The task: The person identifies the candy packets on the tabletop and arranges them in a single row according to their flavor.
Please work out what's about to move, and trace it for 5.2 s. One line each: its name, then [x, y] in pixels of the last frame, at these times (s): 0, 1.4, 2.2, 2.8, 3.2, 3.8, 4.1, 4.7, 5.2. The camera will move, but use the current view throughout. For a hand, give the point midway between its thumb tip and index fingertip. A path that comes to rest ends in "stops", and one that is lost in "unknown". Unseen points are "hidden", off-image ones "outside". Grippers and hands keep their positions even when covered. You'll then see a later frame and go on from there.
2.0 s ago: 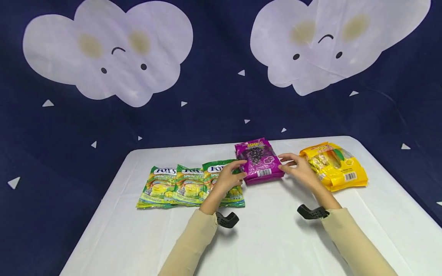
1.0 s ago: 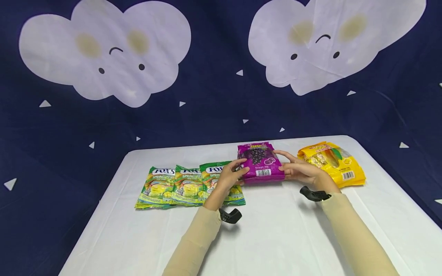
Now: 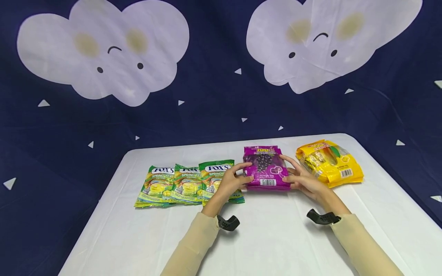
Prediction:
stack of purple grape candy packets: [266, 169] [269, 179] [263, 177] [260, 176] stops
left hand: [254, 171] [256, 187] [252, 184] [250, 181] [249, 181] [248, 182] [248, 181] [282, 176] [308, 173]
right hand: [283, 167] [286, 181] [281, 178] [278, 177] [277, 177] [292, 178] [308, 176] [329, 163] [350, 153]

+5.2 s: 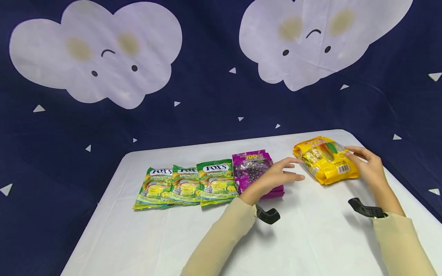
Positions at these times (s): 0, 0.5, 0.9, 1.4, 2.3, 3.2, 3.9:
stack of yellow mango candy packets: [327, 159] [327, 160] [324, 162] [322, 168] [326, 174] [309, 171] [294, 167]
left hand: [305, 171] [322, 172] [318, 170] [314, 172] [318, 181] [296, 178] [281, 174]
right hand: [347, 149] [340, 149] [336, 157] [339, 165] [343, 171] [324, 168] [309, 165]

